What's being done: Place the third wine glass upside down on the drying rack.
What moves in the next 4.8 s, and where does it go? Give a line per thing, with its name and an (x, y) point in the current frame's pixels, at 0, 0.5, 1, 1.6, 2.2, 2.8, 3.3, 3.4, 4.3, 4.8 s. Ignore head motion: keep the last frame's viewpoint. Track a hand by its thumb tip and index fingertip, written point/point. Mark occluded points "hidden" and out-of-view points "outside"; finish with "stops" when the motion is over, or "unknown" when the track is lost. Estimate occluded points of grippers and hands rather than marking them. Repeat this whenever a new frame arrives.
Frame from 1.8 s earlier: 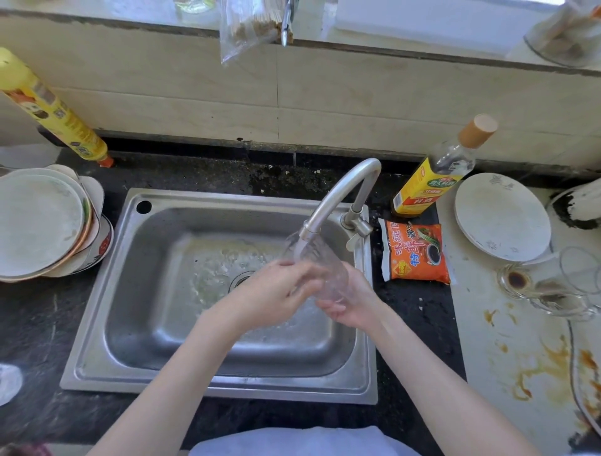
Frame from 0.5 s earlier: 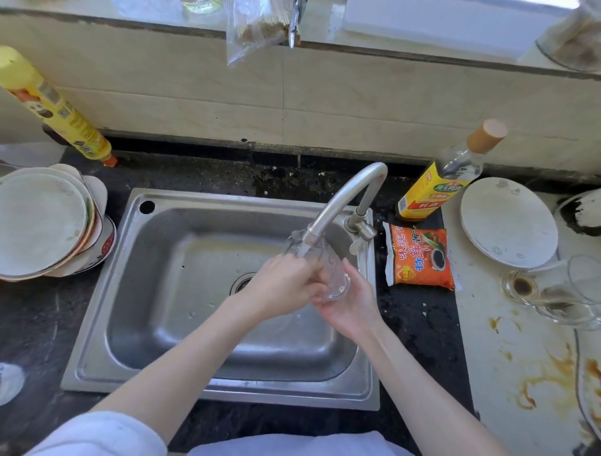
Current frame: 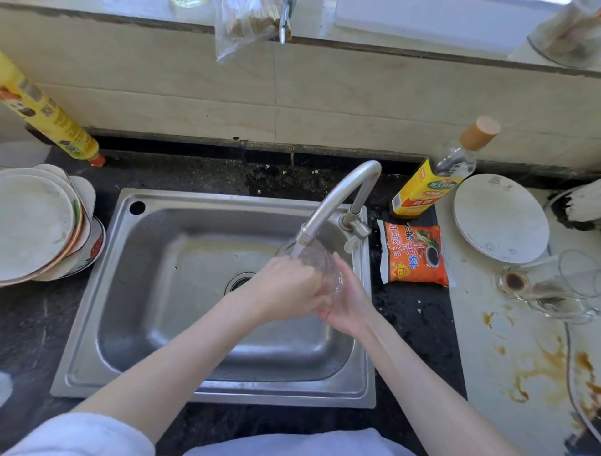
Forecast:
dimpled clear glass mug: (313, 267) (306, 282) (307, 279) (299, 269) (300, 282) (306, 273) (314, 261) (315, 262) (306, 264) (306, 270)
left hand: (329, 291)/(317, 280) (308, 302)/(308, 292) (323, 270)/(326, 265) (274, 261)/(286, 265) (286, 243)/(289, 258) (291, 253)/(285, 226) (298, 251)/(300, 249) (301, 265)/(302, 267) (281, 258)/(284, 280) (279, 269)/(279, 291)
right hand: (325, 253)/(301, 267) (318, 260)/(296, 274) (330, 255)/(304, 264) (292, 278)/(325, 239) (280, 279)/(287, 252) (317, 249)/(296, 251) (329, 239)/(316, 242) (332, 238)/(319, 243) (347, 252)/(338, 255) (353, 246)/(344, 247)

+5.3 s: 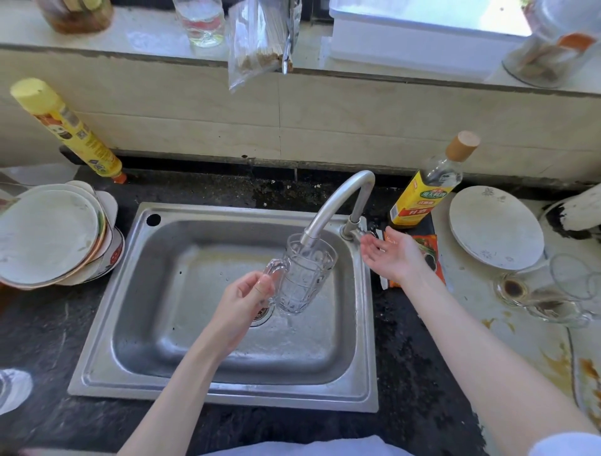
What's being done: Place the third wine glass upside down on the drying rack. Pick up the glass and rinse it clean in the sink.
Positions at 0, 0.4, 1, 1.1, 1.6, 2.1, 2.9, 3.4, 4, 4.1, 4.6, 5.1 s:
dimpled clear glass mug: (302, 274) (299, 288) (308, 325) (310, 326) (351, 399) outside hidden hidden hidden hidden hidden hidden
left hand: (275, 275)/(274, 294) (270, 284)/(278, 306) (279, 313)/(285, 332) (282, 313)/(289, 334) (340, 375)/(330, 306) outside unknown
right hand: (380, 227)/(363, 235) (302, 292)/(298, 281) (298, 315)/(299, 320) (303, 321)/(312, 316) (345, 405)/(367, 340) outside unknown

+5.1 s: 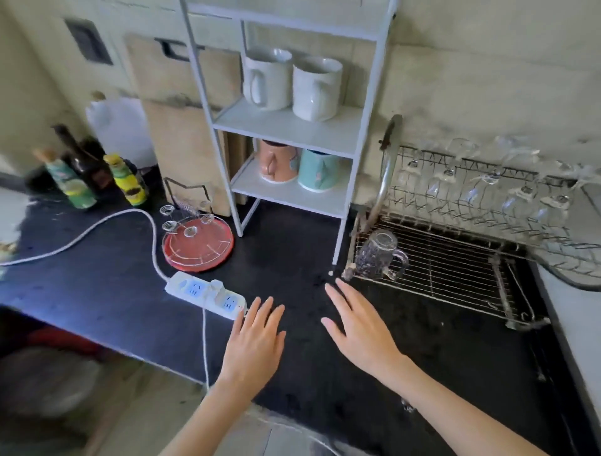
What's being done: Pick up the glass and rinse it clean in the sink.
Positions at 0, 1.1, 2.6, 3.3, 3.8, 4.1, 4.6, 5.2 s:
left hand: (279, 341)/(276, 320) outside outside outside outside outside outside outside
right hand: (321, 314)/(325, 279) outside outside outside outside outside outside outside

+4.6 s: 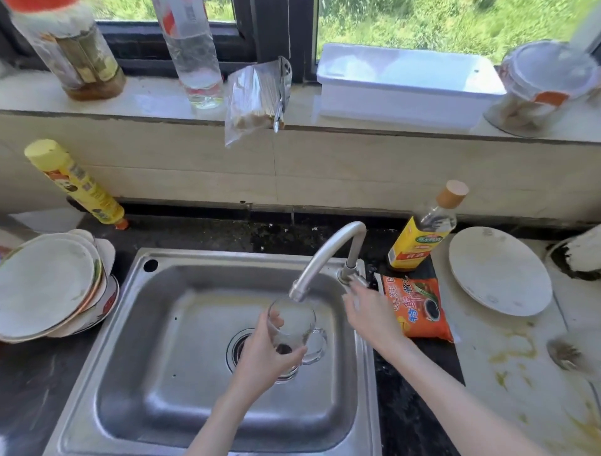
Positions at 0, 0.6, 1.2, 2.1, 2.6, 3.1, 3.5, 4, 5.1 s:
tall smooth clear glass mug: (290, 328) (287, 350) (288, 351) (285, 401) (280, 373) (276, 350) (276, 353) (277, 345) (289, 338)
metal faucet lever: (357, 281) (351, 295) stops
left hand: (310, 352)/(286, 316) (306, 364)/(281, 326) (305, 367)/(285, 328) (297, 353)/(286, 385) (290, 371)/(274, 343) (295, 367)/(272, 324) (295, 355)/(272, 323) (289, 340)/(271, 316) (270, 310)/(285, 299)
right hand: (345, 292)/(346, 278) (327, 325)/(331, 305) (312, 342)/(301, 340) (306, 353)/(307, 380) (297, 345)/(293, 347) (296, 345)/(294, 326) (298, 342)/(295, 327) (307, 330)/(291, 331) (318, 319)/(300, 333)

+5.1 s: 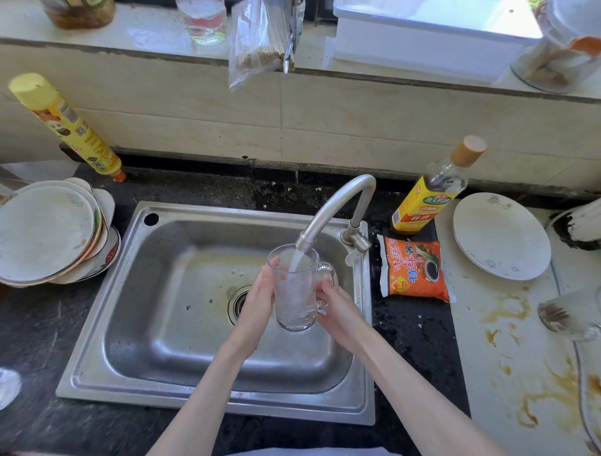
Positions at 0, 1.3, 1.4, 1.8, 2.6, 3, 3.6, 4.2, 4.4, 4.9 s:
tall smooth clear glass mug: (295, 287) (300, 286) (298, 285) (282, 286) (299, 280) (299, 285) (309, 277) (300, 294) (302, 295) (304, 302)
left hand: (275, 262)/(289, 254) (288, 260)/(281, 246) (283, 261)/(272, 247) (244, 260)/(279, 255) (283, 249)/(294, 246) (313, 284)/(275, 250) (295, 281)/(285, 278) (313, 310)/(326, 292) (297, 281)/(329, 281) (327, 327)/(344, 304)
right hand: (320, 275)/(302, 287) (327, 260)/(316, 263) (321, 264)/(313, 266) (282, 281)/(292, 257) (302, 266)/(286, 264) (312, 264)/(289, 267) (330, 266)/(301, 276) (322, 267)/(307, 278) (319, 265)/(310, 270) (316, 265)/(305, 288)

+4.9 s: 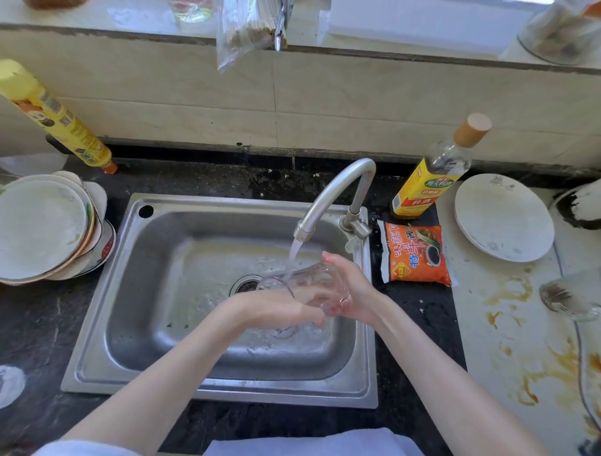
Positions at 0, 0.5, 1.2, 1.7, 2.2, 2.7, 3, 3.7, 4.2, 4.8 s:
tall smooth clear glass mug: (304, 291) (293, 284) (298, 288) (308, 269) (302, 264) (302, 272) (304, 269) (317, 273) (301, 283) (287, 287)
left hand: (328, 316)/(345, 292) (272, 239)/(312, 271) (312, 291)/(329, 287) (266, 261)/(260, 249) (280, 258)/(282, 264) (277, 278)/(286, 269) (287, 270)/(290, 273) (318, 243)/(314, 228) (319, 265)/(303, 256) (271, 257)/(306, 281)
right hand: (316, 253)/(305, 277) (323, 252)/(311, 251) (326, 248)/(313, 257) (334, 247)/(320, 258) (320, 256)/(307, 266) (314, 249)/(293, 260) (343, 240)/(307, 250) (317, 261)/(294, 287) (323, 271)/(311, 282) (347, 256)/(347, 256)

